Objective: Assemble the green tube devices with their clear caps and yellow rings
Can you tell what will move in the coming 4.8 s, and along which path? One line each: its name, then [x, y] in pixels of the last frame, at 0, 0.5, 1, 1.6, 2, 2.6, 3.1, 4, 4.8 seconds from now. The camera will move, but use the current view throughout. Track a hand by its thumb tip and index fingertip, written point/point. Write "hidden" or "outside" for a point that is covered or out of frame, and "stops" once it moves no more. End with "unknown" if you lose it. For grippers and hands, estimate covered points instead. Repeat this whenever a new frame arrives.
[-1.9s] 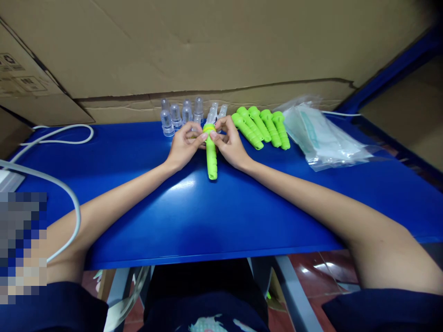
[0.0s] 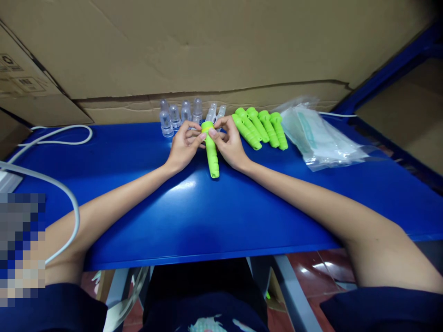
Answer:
right hand: [209, 131]/[212, 127] [204, 134]/[210, 125] [201, 135]/[206, 129] [200, 139]/[207, 128] [201, 139]/[207, 128] [200, 140]/[211, 129] [200, 140]/[209, 129] [199, 140]/[209, 130] [203, 137]/[209, 127]

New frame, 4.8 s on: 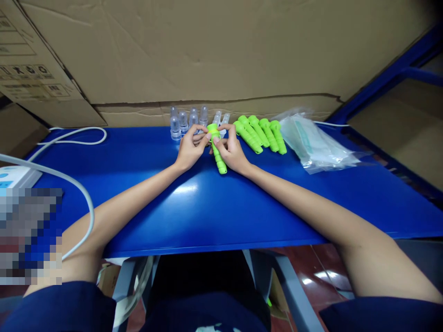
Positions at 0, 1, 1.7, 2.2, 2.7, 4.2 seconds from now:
green tube device: [217, 149] [216, 148] [213, 151] [210, 150] [228, 131] [223, 132]
yellow ring: [213, 132] [213, 130] [212, 132] [215, 130] [235, 115] [228, 123]
left hand: [215, 135]/[207, 133] [212, 134]/[207, 131] [212, 135]/[207, 133] [210, 137]/[209, 131] [207, 139]/[209, 127] [192, 123]/[192, 124]
right hand: [211, 140]/[215, 131] [207, 143]/[217, 131] [205, 147]/[213, 135] [205, 144]/[216, 123] [226, 125]/[238, 111] [234, 130]/[240, 123]

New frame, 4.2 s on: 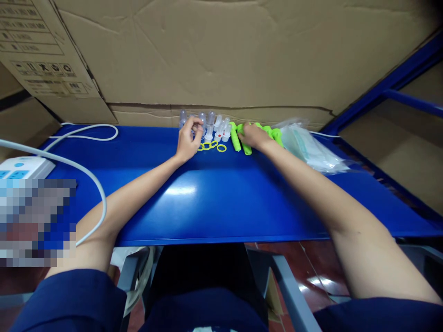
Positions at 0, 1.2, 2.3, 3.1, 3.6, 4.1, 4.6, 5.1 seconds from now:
green tube device: [245, 140] [232, 146] [228, 150] [227, 155] stops
yellow ring: [201, 147] [205, 148] [216, 136] [211, 130] [214, 132] [218, 133] stops
left hand: [203, 125]/[202, 126] [215, 152]/[212, 146] [219, 140]/[215, 136] [212, 130]/[206, 124] [214, 133]/[210, 125] [219, 134]/[215, 130] [221, 139]/[215, 129] [222, 140]/[216, 131]
right hand: [239, 135]/[244, 129] [226, 139]/[230, 124] [220, 142]/[223, 138] [217, 146]/[221, 144] [218, 147]/[222, 145] [217, 148]/[220, 145] [215, 150]/[215, 134] [216, 147]/[217, 133]

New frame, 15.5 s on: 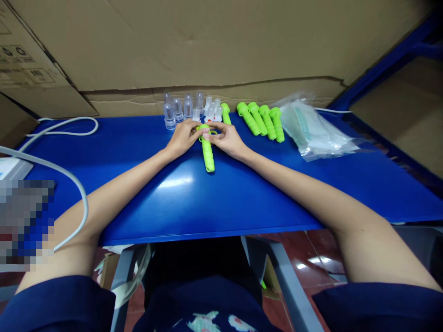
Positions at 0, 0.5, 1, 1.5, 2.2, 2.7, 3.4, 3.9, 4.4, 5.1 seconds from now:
left hand: [207, 129]/[205, 129] [205, 129]/[204, 126] [207, 128]/[204, 125] [207, 127]/[204, 123] [208, 128]/[203, 118] unknown
right hand: [202, 138]/[200, 126] [202, 136]/[200, 126] [200, 137]/[200, 124] [199, 145]/[200, 124] [200, 145]/[204, 124] [197, 145]/[200, 122] stops

